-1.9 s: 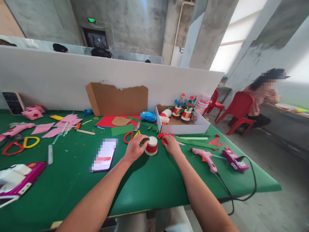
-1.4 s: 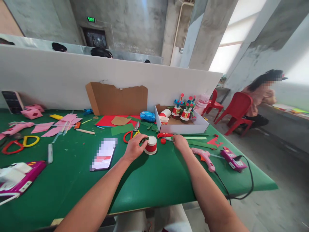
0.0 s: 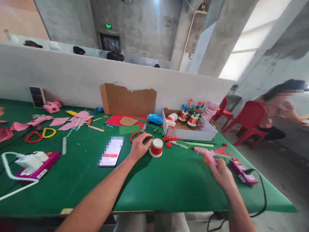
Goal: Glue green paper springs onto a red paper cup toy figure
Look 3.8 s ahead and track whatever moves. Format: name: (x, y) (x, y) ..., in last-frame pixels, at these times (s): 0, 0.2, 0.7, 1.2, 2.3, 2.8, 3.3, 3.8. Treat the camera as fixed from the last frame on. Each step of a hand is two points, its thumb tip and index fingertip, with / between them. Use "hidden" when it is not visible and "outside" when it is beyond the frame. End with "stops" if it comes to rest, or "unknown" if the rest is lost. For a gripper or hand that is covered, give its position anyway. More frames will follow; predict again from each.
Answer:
pink hot glue gun: (208, 155) (200, 148) (186, 149) (180, 147) (180, 146) (178, 147) stops
left hand: (152, 139)/(152, 137) (151, 138)/(151, 136) (151, 138)/(150, 136) (155, 142)/(154, 140) (156, 143)/(155, 140) stops
right hand: (208, 162)/(211, 161) (198, 155)/(199, 159) (182, 152)/(181, 153) (176, 155)/(176, 153) (177, 154)/(176, 155) stops

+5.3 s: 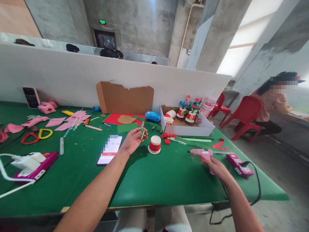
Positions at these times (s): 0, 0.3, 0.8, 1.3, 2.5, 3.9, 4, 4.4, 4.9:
green paper spring: (142, 133) (137, 130) (138, 130) (136, 130) (143, 134) (147, 139) stops
left hand: (142, 131)/(144, 129) (137, 128)/(138, 125) (138, 128)/(139, 126) (136, 128)/(137, 125) (144, 132)/(145, 130) (150, 140)/(152, 139) stops
right hand: (202, 157)/(203, 163) (203, 154)/(207, 160) (149, 183)/(147, 181) (172, 132)/(171, 126) (157, 148)/(155, 137) stops

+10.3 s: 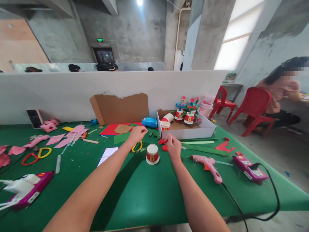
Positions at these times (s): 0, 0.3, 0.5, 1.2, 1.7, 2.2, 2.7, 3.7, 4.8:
green paper spring: (151, 134) (151, 134) (149, 133) (153, 139) (152, 141) (156, 138) (156, 139) (153, 141) (150, 139)
left hand: (145, 132)/(147, 133) (149, 137)/(152, 136) (148, 135)/(150, 134) (150, 141)/(146, 138) (153, 144)/(150, 140) (153, 142)/(150, 140) (153, 144)/(150, 143) (154, 144)/(151, 139) (147, 138)/(147, 135)
right hand: (169, 133)/(165, 143) (168, 133)/(164, 143) (169, 133)/(164, 142) (152, 142)/(154, 134) (154, 139)/(154, 139) (158, 139)/(160, 136) (160, 137)/(160, 133) (154, 144)/(153, 140) (151, 144)/(152, 141)

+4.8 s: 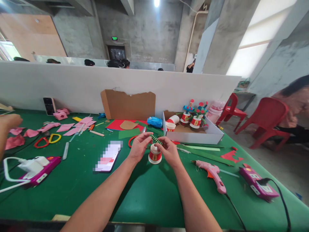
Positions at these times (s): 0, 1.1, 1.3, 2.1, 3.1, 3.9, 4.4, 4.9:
pink hot glue gun: (211, 171) (211, 171) (210, 170) (193, 151) (172, 148) stops
green paper spring: (155, 139) (153, 142) (154, 146) (151, 151) (150, 147) stops
left hand: (152, 137)/(152, 134) (151, 136)/(152, 133) (153, 140)/(152, 138) (151, 144)/(150, 142) (151, 141)/(148, 139) (152, 141)/(151, 139) stops
right hand: (155, 143)/(157, 141) (194, 160)/(194, 160) (215, 176)/(218, 171) (189, 161)/(193, 160) (168, 158)/(167, 158) (170, 159)/(171, 161) (171, 159)/(170, 160) (169, 159)/(169, 159)

